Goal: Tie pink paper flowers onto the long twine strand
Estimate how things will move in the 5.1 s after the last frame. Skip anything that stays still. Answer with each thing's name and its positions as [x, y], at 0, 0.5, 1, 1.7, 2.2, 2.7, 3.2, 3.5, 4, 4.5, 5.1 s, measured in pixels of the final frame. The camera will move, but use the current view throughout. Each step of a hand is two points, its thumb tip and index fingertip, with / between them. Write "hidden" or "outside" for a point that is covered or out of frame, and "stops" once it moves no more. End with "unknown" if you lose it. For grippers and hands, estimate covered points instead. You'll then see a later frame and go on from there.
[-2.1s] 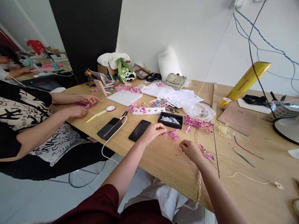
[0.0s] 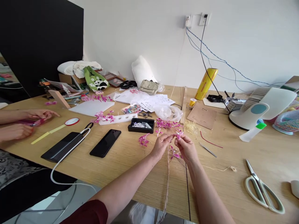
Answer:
small pink paper flower: [178, 134] [168, 138] [163, 135] [165, 137] [163, 135] [168, 138] [173, 139] [174, 138] [176, 138] [174, 138] [173, 139]
left hand: [173, 137]/[176, 135] [170, 138]/[170, 137] [167, 135]/[166, 134] [167, 138]/[167, 139] [164, 136]/[164, 136] [168, 138]/[169, 139] [170, 142]/[172, 141] [171, 143]/[174, 143] [172, 143]/[175, 144] [172, 143]/[173, 145] [172, 143]/[171, 144]
right hand: [178, 137]/[178, 137] [171, 139]/[171, 140] [166, 141]/[167, 140] [169, 140]/[170, 145] [169, 140]/[170, 143] [168, 140]/[170, 143] [173, 139]/[170, 141] [174, 139]/[169, 137] [174, 139]/[174, 139] [173, 138]/[174, 140] [172, 140]/[173, 141]

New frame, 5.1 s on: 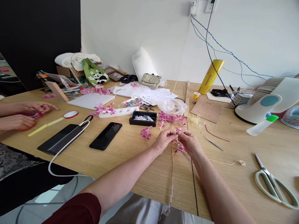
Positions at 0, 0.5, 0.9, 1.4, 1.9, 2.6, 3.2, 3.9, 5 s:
small pink paper flower: [178, 131] [177, 131] [176, 131] [173, 130] [172, 130] [168, 128] [169, 128] [169, 127] [171, 129]
left hand: [178, 135]/[177, 136] [176, 132]/[174, 134] [173, 130]/[173, 132] [177, 133]/[177, 131] [175, 131]/[175, 132] [173, 129]/[173, 130] [174, 130]/[173, 132] [172, 128]/[172, 129] [174, 130]/[174, 131]
right hand: [178, 132]/[179, 134] [176, 134]/[176, 134] [176, 134]/[177, 134] [174, 134]/[176, 133] [174, 133]/[175, 134] stops

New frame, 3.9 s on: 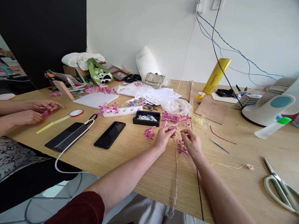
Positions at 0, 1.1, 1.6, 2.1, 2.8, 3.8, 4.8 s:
small pink paper flower: [173, 128] [175, 130] [176, 130] [177, 131] [177, 132] [179, 132] [176, 129]
right hand: [181, 133]/[180, 135] [179, 135]/[179, 136] [181, 134]/[181, 137] [180, 135]/[179, 137] [180, 134]/[180, 138] [182, 139]/[183, 142] [179, 135]/[182, 138]

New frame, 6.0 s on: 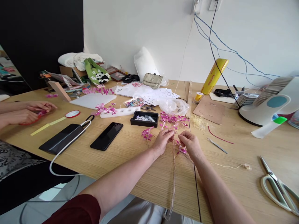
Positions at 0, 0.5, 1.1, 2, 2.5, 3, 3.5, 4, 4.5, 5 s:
small pink paper flower: [172, 129] [171, 129] [176, 130] [179, 133] [177, 134] [178, 133] [180, 134] [181, 131] [178, 133] [189, 128]
left hand: [174, 132]/[176, 133] [175, 131]/[173, 133] [177, 133]/[175, 135] [180, 136]/[178, 138] [177, 138]/[177, 137] [178, 137]/[179, 136] [180, 135]/[180, 139] [179, 135]/[177, 138] [179, 133]/[177, 136] [186, 144]/[188, 138]
right hand: [178, 136]/[180, 139] [175, 137]/[179, 140] [178, 133]/[176, 137] [180, 133]/[180, 135] [178, 134]/[179, 137] [178, 133]/[179, 136] [177, 134]/[178, 136] [180, 131]/[181, 134] [178, 132]/[178, 136] [189, 129]/[189, 132]

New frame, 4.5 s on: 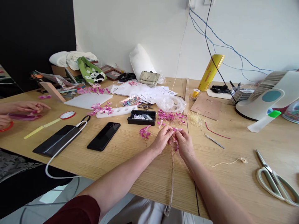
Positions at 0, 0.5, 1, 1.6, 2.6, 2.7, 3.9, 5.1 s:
small pink paper flower: [175, 130] [186, 124] [176, 128] [171, 130] [168, 128] [168, 127] [170, 129] [169, 131]
left hand: [176, 130]/[174, 133] [183, 141]/[185, 135] [174, 130]/[177, 129] [174, 130]/[175, 128] [171, 129]/[170, 128] [170, 127]/[169, 127] [171, 129]/[170, 129] [173, 130]/[171, 132]
right hand: [175, 130]/[176, 133] [186, 126]/[186, 129] [177, 129]/[177, 131] [172, 132]/[173, 135] [173, 132]/[175, 136] [173, 134]/[174, 136] [175, 134]/[175, 136] [171, 135]/[170, 137]

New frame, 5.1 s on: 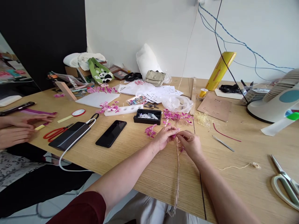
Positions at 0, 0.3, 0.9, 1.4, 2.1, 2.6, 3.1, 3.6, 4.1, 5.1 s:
small pink paper flower: [175, 131] [175, 131] [180, 129] [181, 130] [180, 131] [179, 130] [180, 132] [180, 130] [181, 130] [185, 129]
left hand: [179, 130]/[177, 132] [180, 131]/[177, 132] [178, 129]/[180, 130] [180, 130]/[181, 132] [180, 131]/[181, 131] [181, 133]/[181, 132] [182, 134]/[183, 134] [180, 131]/[181, 131] [181, 133]/[182, 133] [182, 134]/[182, 138]
right hand: [178, 135]/[176, 137] [177, 134]/[177, 139] [181, 132]/[181, 136] [177, 133]/[178, 138] [183, 132]/[179, 131] [184, 133]/[180, 127] [184, 132]/[180, 133] [187, 133]/[183, 124] [183, 133]/[181, 130] [186, 130]/[187, 131]

